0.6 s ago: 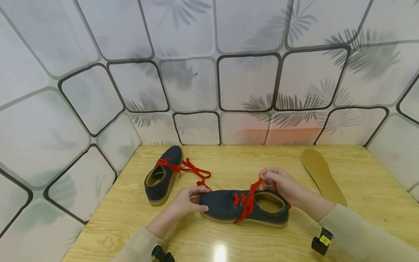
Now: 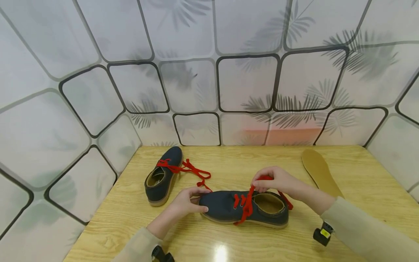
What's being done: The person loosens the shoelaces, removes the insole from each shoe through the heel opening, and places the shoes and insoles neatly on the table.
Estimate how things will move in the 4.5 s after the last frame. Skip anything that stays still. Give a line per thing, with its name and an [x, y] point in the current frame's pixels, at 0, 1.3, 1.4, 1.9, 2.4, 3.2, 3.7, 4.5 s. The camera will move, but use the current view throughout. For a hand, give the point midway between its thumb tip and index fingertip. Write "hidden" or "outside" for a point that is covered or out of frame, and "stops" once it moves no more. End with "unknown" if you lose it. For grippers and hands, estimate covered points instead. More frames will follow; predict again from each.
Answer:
right hand: [252, 185] [261, 179] [258, 180] [254, 183] [252, 190] [259, 184] [257, 183] [253, 191]

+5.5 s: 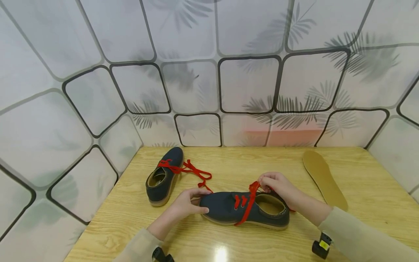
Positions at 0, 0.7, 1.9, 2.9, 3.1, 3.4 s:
right hand: [262, 184] [263, 183] [263, 175] [252, 184] [249, 191] [250, 194]

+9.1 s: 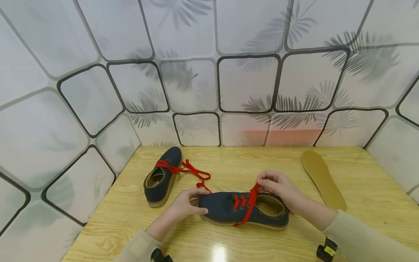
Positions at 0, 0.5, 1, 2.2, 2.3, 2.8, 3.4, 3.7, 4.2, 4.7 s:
right hand: [256, 182] [248, 193] [253, 183] [253, 185] [254, 182] [250, 192] [255, 182] [259, 178] [253, 192] [256, 187]

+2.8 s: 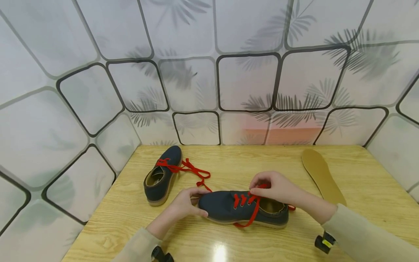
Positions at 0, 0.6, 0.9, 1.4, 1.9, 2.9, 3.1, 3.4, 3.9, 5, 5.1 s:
right hand: [250, 190] [255, 181] [259, 177] [253, 191] [256, 186] [264, 179] [261, 181] [256, 183] [255, 192] [261, 183] [259, 183]

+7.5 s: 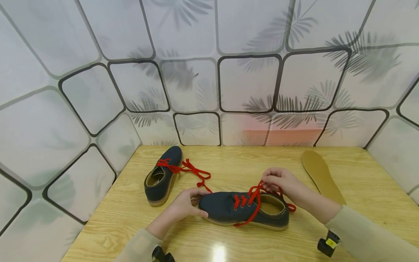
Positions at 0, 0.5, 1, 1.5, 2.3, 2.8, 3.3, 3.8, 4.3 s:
right hand: [260, 180] [257, 189] [258, 181] [262, 176] [257, 187] [261, 181] [266, 176] [253, 189] [258, 184]

